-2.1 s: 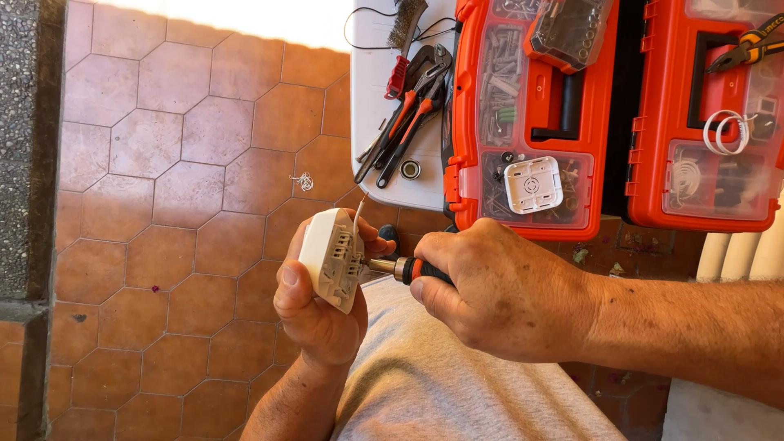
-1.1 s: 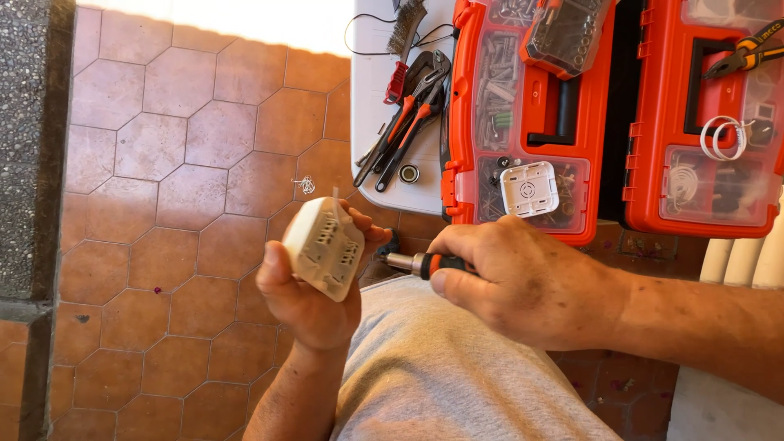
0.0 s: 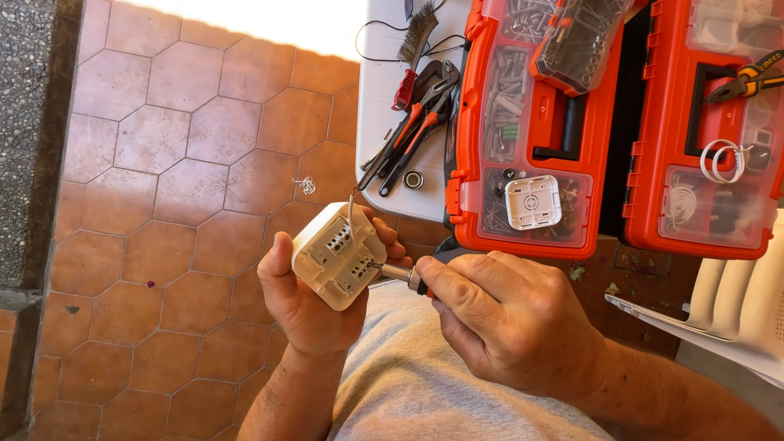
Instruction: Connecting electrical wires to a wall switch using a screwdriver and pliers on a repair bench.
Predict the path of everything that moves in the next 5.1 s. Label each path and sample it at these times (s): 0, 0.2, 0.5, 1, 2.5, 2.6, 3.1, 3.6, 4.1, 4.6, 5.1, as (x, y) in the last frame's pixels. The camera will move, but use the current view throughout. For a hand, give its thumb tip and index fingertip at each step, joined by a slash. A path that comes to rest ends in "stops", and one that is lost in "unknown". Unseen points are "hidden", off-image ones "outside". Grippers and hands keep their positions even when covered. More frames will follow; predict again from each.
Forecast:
white wall switch with short wire: (339, 255) (339, 257) (335, 257) (338, 250) (447, 208) (470, 210) (546, 227) (539, 217) (493, 220) (494, 223) (499, 219)
orange and black screwdriver: (424, 282) (421, 282) (424, 283) (416, 276) (594, 212) (625, 203) (627, 187) (612, 172) (591, 209) (566, 203) (562, 200)
left hand: (280, 234)/(370, 224) (279, 236)/(368, 223) (278, 237)/(366, 228) (286, 223)/(367, 217) (402, 181)/(475, 176) (423, 178)/(496, 177) (509, 191)/(548, 184) (499, 182)/(542, 172) (450, 189)/(497, 186) (455, 188)/(500, 188) (464, 186)/(512, 182)
right hand: (438, 285)/(423, 261) (441, 284)/(419, 264) (425, 288)/(406, 274) (415, 277)/(399, 270) (596, 239)/(578, 187) (626, 228)/(613, 192) (588, 187)/(592, 185) (566, 173)/(573, 167) (548, 216)/(547, 207) (532, 224)/(527, 218) (537, 213)/(534, 218)

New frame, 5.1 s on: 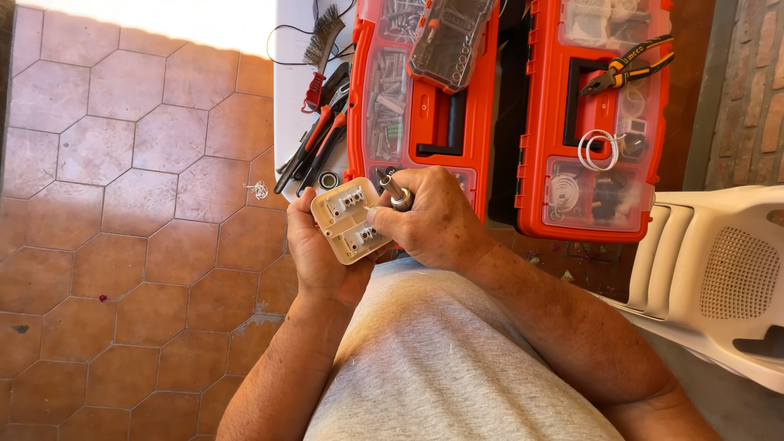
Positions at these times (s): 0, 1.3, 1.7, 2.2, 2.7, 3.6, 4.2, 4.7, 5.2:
white wall switch with short wire: (350, 220) (350, 234) (351, 223) (351, 205) (361, 206) (354, 215) (361, 217) (361, 220) (360, 212)
orange and black screwdriver: (403, 200) (387, 224) (400, 212) (420, 209) (432, 212) (405, 215) (410, 212) (401, 217) (402, 214)
left hand: (309, 190)/(363, 185) (309, 209)/(354, 204) (294, 200)/(342, 185) (377, 204)/(362, 189) (383, 203)/(367, 183) (373, 213)/(359, 185) (381, 214)/(369, 189) (384, 219)/(373, 197) (380, 209)/(369, 188)
right hand: (380, 213)/(378, 219) (368, 218)/(375, 231) (372, 214)/(372, 222) (368, 223)/(379, 205) (395, 238)/(406, 198) (419, 223)/(402, 204) (413, 216)/(405, 205) (423, 210)/(426, 222) (437, 223)/(436, 225)

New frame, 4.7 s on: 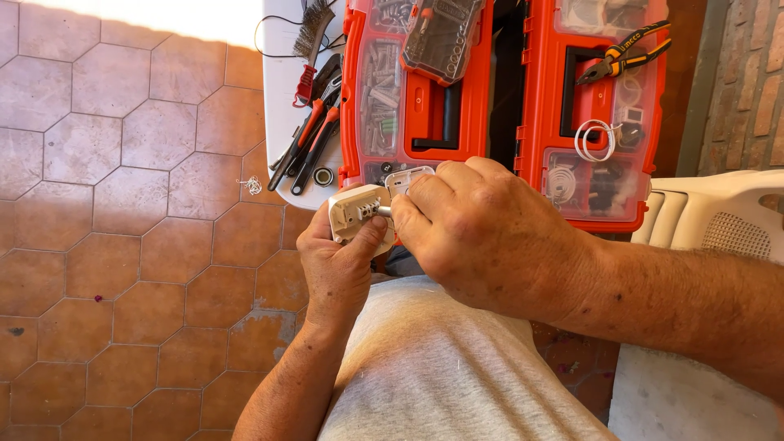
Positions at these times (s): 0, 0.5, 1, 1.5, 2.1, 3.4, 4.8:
white wall switch with short wire: (361, 218) (360, 211) (354, 191) (346, 187) (340, 189) (339, 191) (334, 204)
orange and black screwdriver: (404, 217) (405, 213) (396, 189) (384, 185) stops
left hand: (385, 217)/(373, 195) (380, 207)/(368, 186) (377, 188)/(366, 169) (369, 182)/(361, 165) (361, 186)/(349, 164) (358, 189)/(348, 165) (303, 178)/(342, 154)
right hand: (427, 210)/(429, 221) (440, 222)/(439, 224) (442, 189)/(433, 200) (429, 176)/(429, 193) (420, 178)/(419, 191) (407, 171)/(414, 185) (409, 178)/(421, 187)

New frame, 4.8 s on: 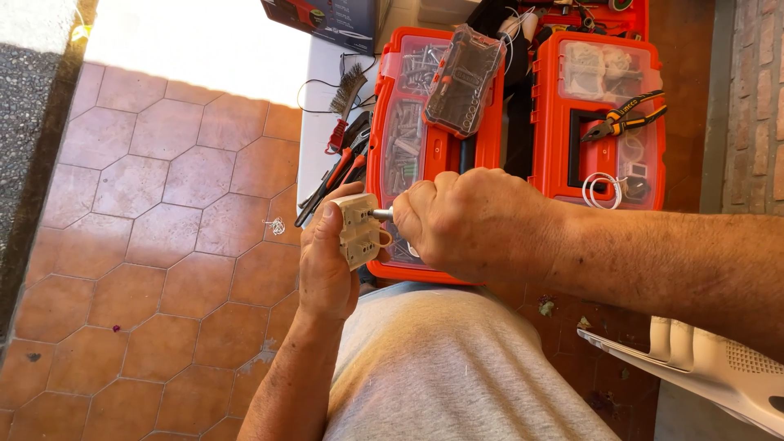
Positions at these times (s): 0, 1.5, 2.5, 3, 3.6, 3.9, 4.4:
right hand: (423, 208)/(434, 216) (409, 216)/(422, 231) (410, 208)/(419, 222) (414, 205)/(413, 229) (410, 219)/(432, 229) (413, 205)/(418, 223) (413, 200)/(411, 216)

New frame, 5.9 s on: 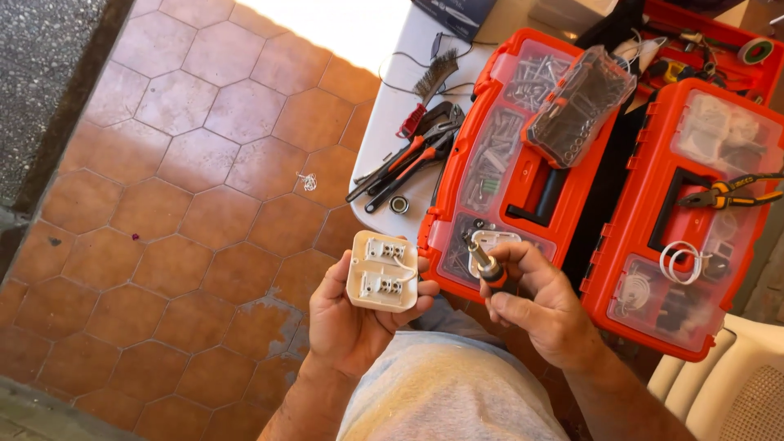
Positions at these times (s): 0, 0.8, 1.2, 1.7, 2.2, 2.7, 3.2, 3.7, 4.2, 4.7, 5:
white wall switch with short wire: (383, 272) (420, 304) (425, 307) (431, 302) (428, 295) (427, 283) (425, 274) (426, 264) (435, 261) (443, 263) (446, 270)
orange and black screwdriver: (494, 272) (508, 294) (516, 304) (516, 304) (495, 289) (484, 275) (481, 266) (476, 250) (494, 246) (505, 245) (500, 251)
left hand: (348, 254)/(406, 246) (393, 275)/(448, 280) (403, 277)/(453, 280) (415, 277)/(453, 273) (405, 266)/(453, 262) (406, 254)/(450, 252) (406, 246)/(447, 248) (405, 235)/(449, 242) (415, 227)/(456, 249) (422, 228)/(458, 242) (425, 235)/(459, 247)
right hand: (495, 300)/(487, 261) (507, 308)/(503, 279) (512, 319)/(512, 288) (512, 311)/(507, 300) (497, 298)/(536, 300) (503, 280)/(514, 275) (475, 279)/(509, 263) (520, 253)/(522, 257) (500, 263)/(536, 252) (536, 249)/(536, 239) (568, 228)/(545, 242)

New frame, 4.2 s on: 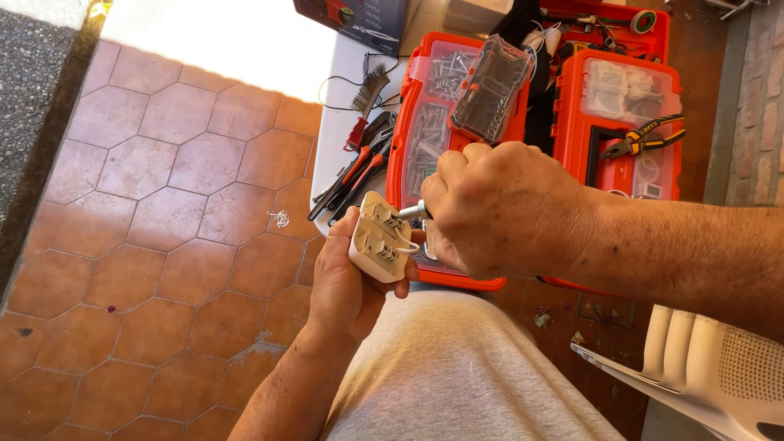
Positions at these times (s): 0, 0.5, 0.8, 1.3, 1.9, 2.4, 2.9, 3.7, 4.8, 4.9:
white wall switch with short wire: (381, 238) (389, 238) (393, 244) (393, 250) (394, 250) (395, 247) (398, 237) (392, 218) (392, 233) (391, 237)
orange and black screwdriver: (426, 209) (434, 205) (431, 211) (439, 215) (438, 209) (441, 209) (442, 197) (451, 206) (440, 232) (434, 238)
left hand: (355, 209)/(398, 224) (361, 209)/(399, 217) (365, 214)/(401, 221) (365, 220)/(407, 224) (366, 221)/(412, 226) (368, 218)/(409, 221) (372, 205)/(416, 210) (365, 189)/(415, 195) (366, 205)/(416, 216) (366, 209)/(416, 212)
right hand: (435, 224)/(464, 206) (462, 203)/(458, 193) (483, 177)/(465, 193) (484, 185)/(471, 195) (471, 191)/(477, 192) (478, 178)/(477, 190) (473, 164)/(471, 180) (475, 215)/(460, 193) (467, 226)/(484, 230) (463, 234)/(467, 234)

